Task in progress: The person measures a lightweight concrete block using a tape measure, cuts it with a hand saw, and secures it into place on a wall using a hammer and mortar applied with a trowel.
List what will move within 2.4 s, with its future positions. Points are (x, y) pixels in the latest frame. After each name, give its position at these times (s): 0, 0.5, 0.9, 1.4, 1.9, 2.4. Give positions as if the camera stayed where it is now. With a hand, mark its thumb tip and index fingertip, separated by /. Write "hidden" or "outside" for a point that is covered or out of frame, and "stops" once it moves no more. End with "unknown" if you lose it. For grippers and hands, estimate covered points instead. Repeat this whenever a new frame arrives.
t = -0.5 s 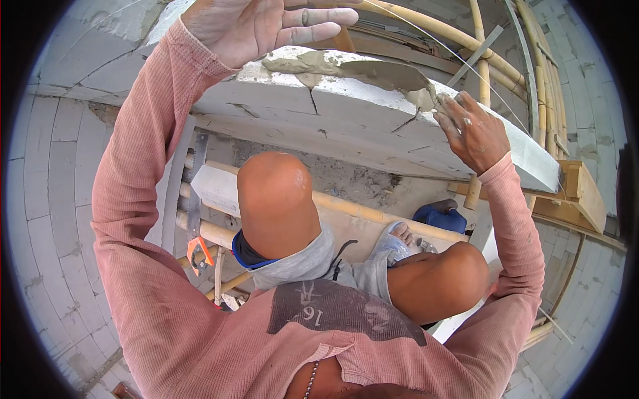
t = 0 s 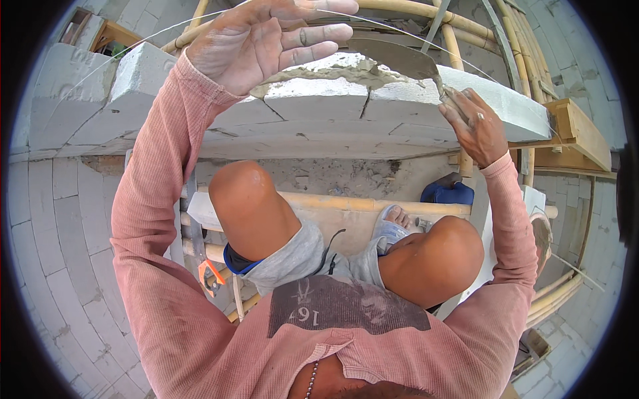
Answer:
mortar-covered steel trowel: (404, 60) (539, 242) (520, 260) (532, 283) (508, 227) (389, 68)
right hand: (444, 112)/(451, 95) (539, 276)/(531, 279) (517, 268)/(517, 273) (518, 299)/(510, 305) (511, 256)/(500, 259) (429, 112)/(432, 92)

